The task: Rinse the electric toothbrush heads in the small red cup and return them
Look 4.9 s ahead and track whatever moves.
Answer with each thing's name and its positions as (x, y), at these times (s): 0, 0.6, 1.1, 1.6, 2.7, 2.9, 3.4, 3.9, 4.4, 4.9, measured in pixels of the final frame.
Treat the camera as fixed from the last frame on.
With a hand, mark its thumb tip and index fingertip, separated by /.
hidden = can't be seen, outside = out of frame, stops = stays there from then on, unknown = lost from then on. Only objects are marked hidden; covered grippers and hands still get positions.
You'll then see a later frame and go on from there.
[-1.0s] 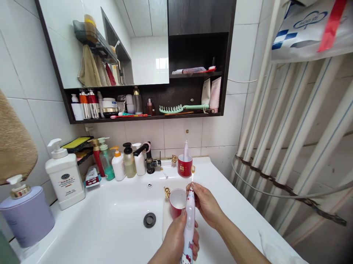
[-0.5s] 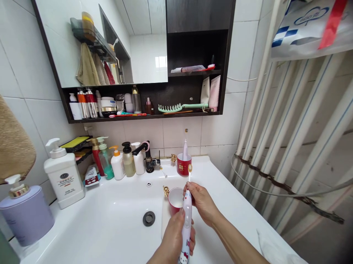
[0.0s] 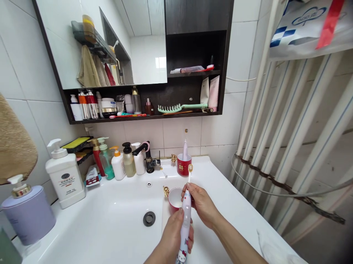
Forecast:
Hello Kitty electric toothbrush: (186, 220) (185, 218) (186, 217) (179, 210) (208, 159) (208, 153) (203, 149) stops
pink and blue electric toothbrush: (185, 151) (185, 151) (185, 151) (185, 151) (185, 151) (185, 151) (185, 151) (184, 177) (192, 180) (188, 214)
red cup with gold handle: (176, 202) (176, 202) (176, 202) (175, 203) (213, 182) (212, 172) (207, 163) stops
red cup with gold emblem: (184, 165) (184, 165) (184, 165) (184, 165) (184, 165) (184, 165) (188, 163) (187, 197) (182, 216) (177, 206)
left hand: (180, 205)/(190, 221) (178, 205)/(190, 218) (178, 206)/(191, 224) (173, 199)/(183, 214) (210, 184)/(212, 177) (211, 172)/(212, 165) (195, 164)/(194, 156) (186, 201)/(187, 194) (180, 221)/(183, 208) (179, 204)/(196, 221)
right hand: (188, 183)/(185, 192) (187, 183)/(182, 192) (188, 183)/(183, 190) (178, 197)/(176, 196) (204, 159)/(204, 163) (206, 153)/(205, 157) (202, 149)/(202, 152) (180, 171)/(180, 172) (189, 166)/(189, 163) (192, 178)/(186, 180)

